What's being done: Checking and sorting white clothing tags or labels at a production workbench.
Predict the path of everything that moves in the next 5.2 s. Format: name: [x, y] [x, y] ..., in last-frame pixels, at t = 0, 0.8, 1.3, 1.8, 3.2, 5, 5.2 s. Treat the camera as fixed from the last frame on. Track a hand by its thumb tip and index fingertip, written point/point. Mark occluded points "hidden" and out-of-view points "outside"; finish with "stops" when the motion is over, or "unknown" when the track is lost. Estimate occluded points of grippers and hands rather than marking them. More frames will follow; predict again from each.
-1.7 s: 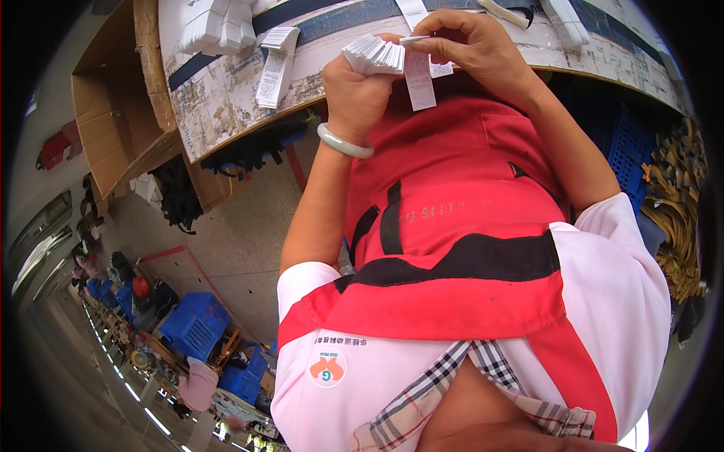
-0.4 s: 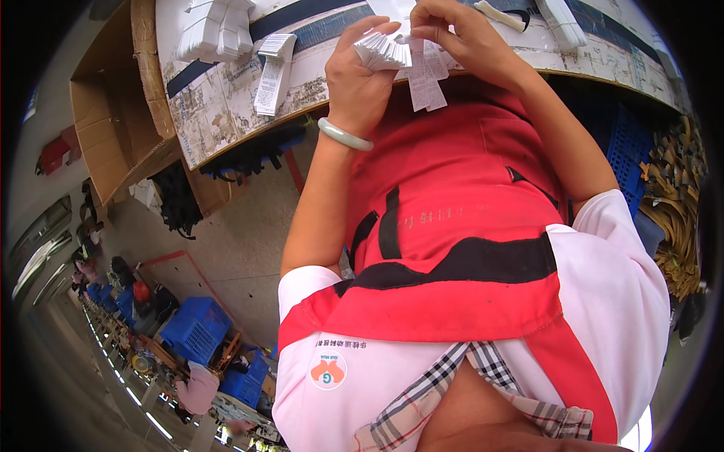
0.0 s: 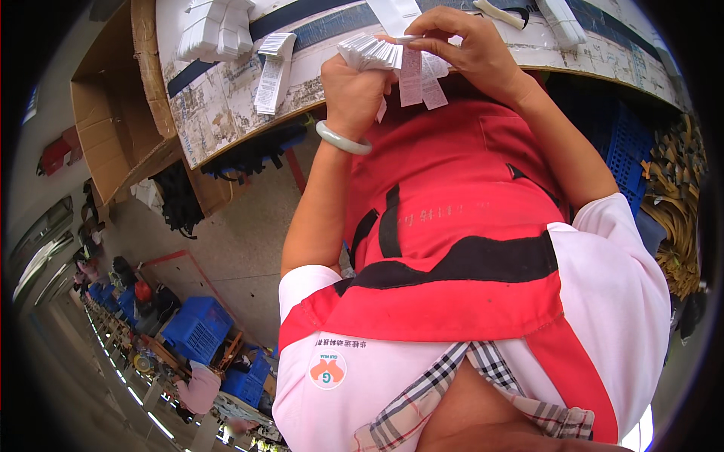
bundle of folded white labels: [370, 53] [372, 61] [394, 100] [395, 106] [369, 79] [366, 90] [388, 111]
white printed care label: [412, 70] [408, 70] [405, 104] hidden hidden hidden hidden
white printed care label: hidden hidden hidden [390, 35] [393, 71] [414, 120] [406, 124]
left hand: [387, 67]/[393, 47] [389, 69]/[394, 50] [364, 62]/[415, 76] [370, 73]/[420, 89] [381, 85]/[380, 64] [391, 92]/[396, 86] [372, 80]/[411, 87]
right hand: [416, 45]/[414, 30] [416, 51]/[412, 48] [409, 70]/[407, 70] [406, 77]/[403, 72] [403, 60]/[395, 38] [410, 93]/[413, 93] [402, 90]/[401, 89]

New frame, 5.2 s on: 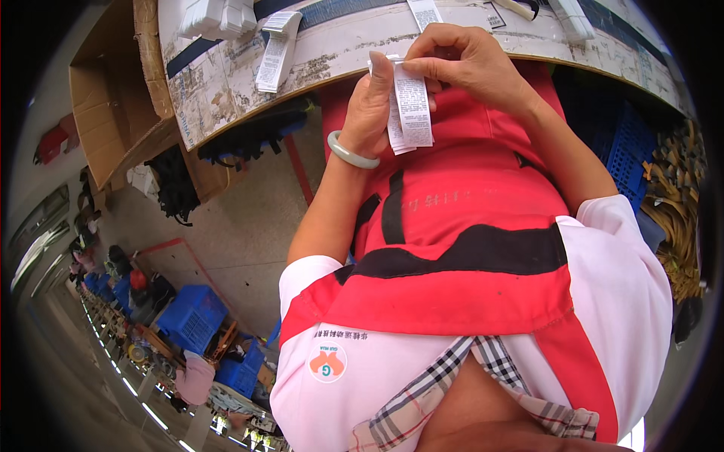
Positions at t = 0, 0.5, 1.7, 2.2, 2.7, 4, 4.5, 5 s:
bundle of folded white labels: [396, 90] [394, 89] [371, 29] [377, 31] [374, 42] stops
white printed care label: [424, 14] [424, 14] [424, 14] [410, 41] [414, 51] [409, 45] [415, 43] [423, 63]
left hand: [381, 57]/[420, 69] [412, 66]/[423, 70] [398, 33]/[404, 27] [391, 33]/[395, 16] [397, 49]/[401, 29] [392, 45]/[390, 23] [400, 50]/[400, 31] [405, 51]/[406, 42]
right hand: [412, 70]/[410, 70] [414, 69]/[402, 52] [472, 0]/outside [421, 20]/[414, 10] [425, 31]/[422, 25] [421, 25]/[412, 17] [425, 34]/[418, 29] [433, 45]/[428, 44]

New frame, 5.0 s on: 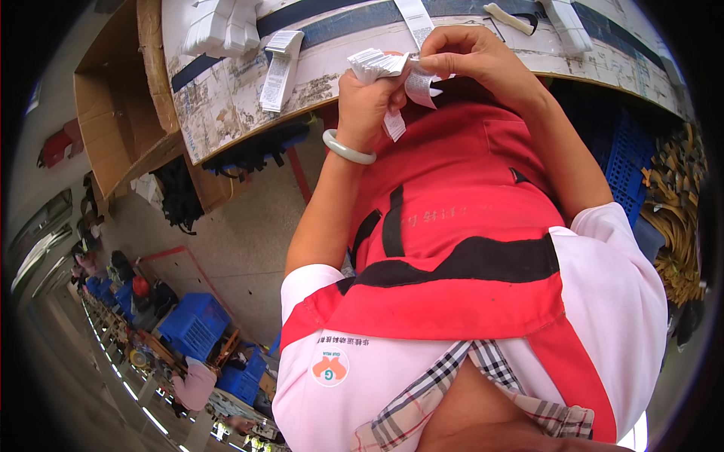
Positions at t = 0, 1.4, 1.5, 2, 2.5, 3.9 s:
bundle of folded white labels: [377, 66] [398, 111] [396, 109] [396, 99] [399, 88] [370, 44]
left hand: [404, 71]/[404, 63] [384, 76]/[418, 87] [397, 82]/[419, 89] [417, 99]/[420, 103] [426, 91]/[428, 93] [397, 51]/[393, 36]
right hand: [430, 67]/[426, 65] [411, 87]/[406, 76] [413, 85]/[405, 75] [412, 118]/[393, 77] [427, 50]/[423, 41] [419, 20]/[416, 6]

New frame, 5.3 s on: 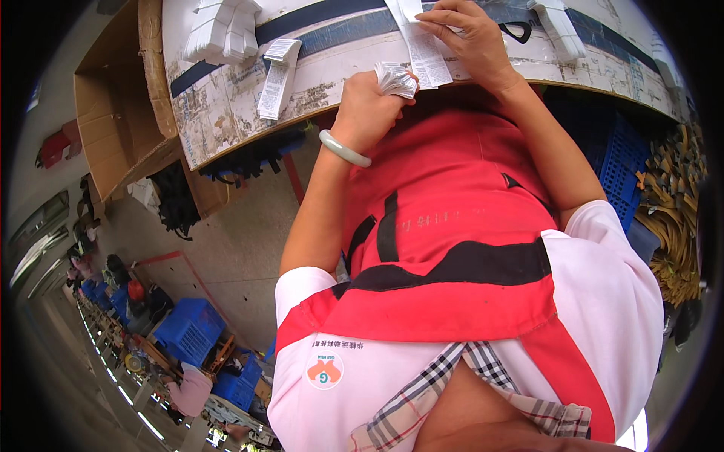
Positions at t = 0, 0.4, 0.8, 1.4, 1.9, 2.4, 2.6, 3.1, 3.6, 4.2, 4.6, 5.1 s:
bundle of folded white labels: [395, 80] [378, 62] [374, 70] [379, 83] [378, 75] [370, 69] [369, 66] [369, 74] [383, 95] [377, 74] [363, 70] [365, 74]
white printed care label: [421, 47] [413, 75] [409, 83] [409, 118] hidden hidden hidden hidden hidden hidden hidden hidden
white printed care label: hidden hidden hidden [417, 25] [431, 46] [427, 46] [406, 74] [407, 87] hidden hidden hidden hidden
white printed care label: hidden hidden hidden hidden hidden hidden hidden hidden [430, 64] [426, 49] [403, 80] [418, 102]
left hand: [405, 94]/[416, 83] [396, 70]/[400, 49] [404, 73]/[403, 60] [401, 69]/[413, 77] [404, 77]/[405, 73] [391, 77]/[395, 62] [385, 70]/[391, 55] [394, 81]/[398, 69] [399, 75]/[410, 74] [412, 75]/[409, 71] [386, 78]/[388, 60] [397, 69]/[401, 71]
right hand: [431, 27]/[431, 18] [426, 50]/[417, 41] [423, 63]/[418, 56] [419, 82]/[417, 84] [429, 30]/[430, 25] [426, 30]/[427, 25] [418, 50]/[419, 44] [416, 68]/[413, 63] [413, 41]/[410, 40] [418, 25]/[424, 23] [415, 52]/[412, 49] [419, 78]/[421, 81]

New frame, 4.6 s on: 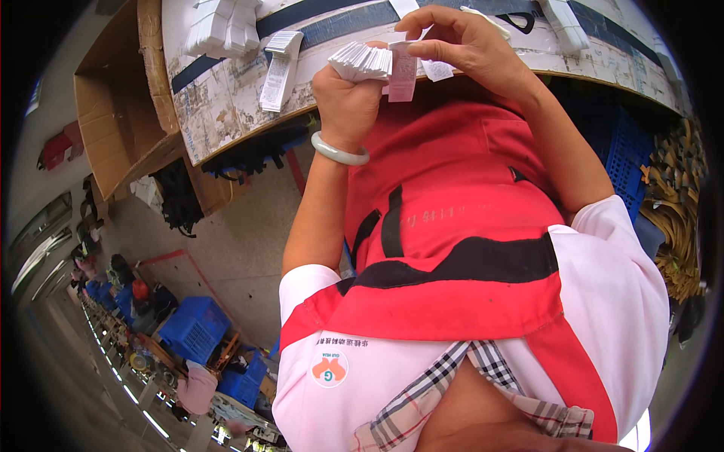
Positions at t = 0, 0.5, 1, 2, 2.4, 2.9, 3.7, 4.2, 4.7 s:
bundle of folded white labels: [361, 62] [363, 67] [379, 83] [371, 56] [368, 64] [370, 65] [374, 68] [387, 88] [372, 62]
white printed care label: [402, 71] [418, 92] hidden hidden hidden hidden hidden hidden hidden
white printed care label: hidden [411, 22] [424, 41] [404, 61] [409, 70] [410, 73] [417, 89] [404, 106] hidden
white printed care label: hidden hidden hidden hidden hidden hidden [412, 21] [421, 39] [411, 65]
left hand: [385, 70]/[386, 52] [395, 61]/[400, 62] [401, 63]/[405, 63] [386, 61]/[389, 42] [390, 67]/[396, 50] [392, 77]/[399, 56] [404, 70]/[404, 65] [407, 66]/[415, 62] [398, 55]/[386, 36]
right hand: [413, 42]/[410, 40] [418, 68]/[420, 71] [417, 13]/[418, 6] [419, 40]/[422, 34] [420, 55]/[418, 44] [417, 55]/[414, 51] [417, 62]/[418, 60] [418, 19]/[418, 6] [417, 36]/[424, 32]

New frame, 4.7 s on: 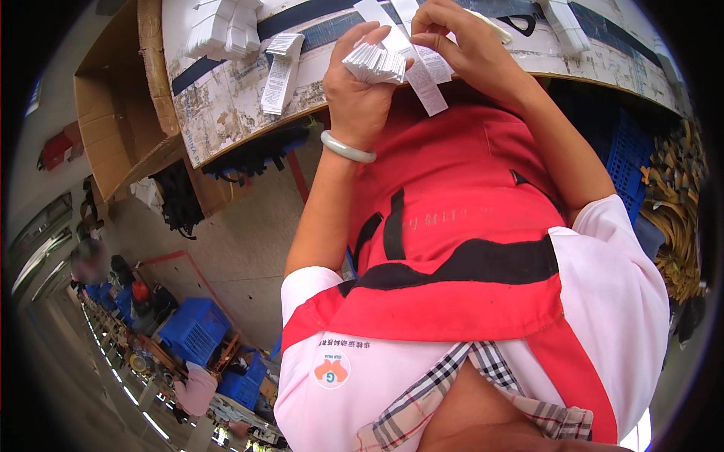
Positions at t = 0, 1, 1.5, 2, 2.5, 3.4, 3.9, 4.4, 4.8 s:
bundle of folded white labels: [374, 64] [358, 79] [365, 81] [385, 97] [376, 66] [374, 67] [392, 92] [378, 66] [380, 51]
white printed care label: [414, 68] [397, 89] [404, 102] [398, 124] hidden hidden hidden hidden hidden
white printed care label: hidden hidden hidden [427, 54] [424, 67] [412, 72] [403, 119] hidden hidden
white printed care label: hidden hidden hidden hidden hidden hidden [414, 20] [426, 50] [409, 65]
left hand: [401, 57]/[389, 39] [382, 82]/[386, 67] [393, 79]/[393, 71] [406, 80]/[411, 77] [405, 63]/[395, 40] [397, 71]/[399, 53] [408, 69]/[419, 68] [408, 76]/[403, 58] [398, 60]/[397, 36]
right hand: [419, 39]/[426, 35] [407, 65]/[402, 54] [409, 71]/[408, 65] [413, 35]/[414, 32] [424, 28]/[430, 25] [423, 55]/[424, 49] [414, 50]/[413, 48] [427, 20]/[430, 13] [425, 34]/[428, 27]

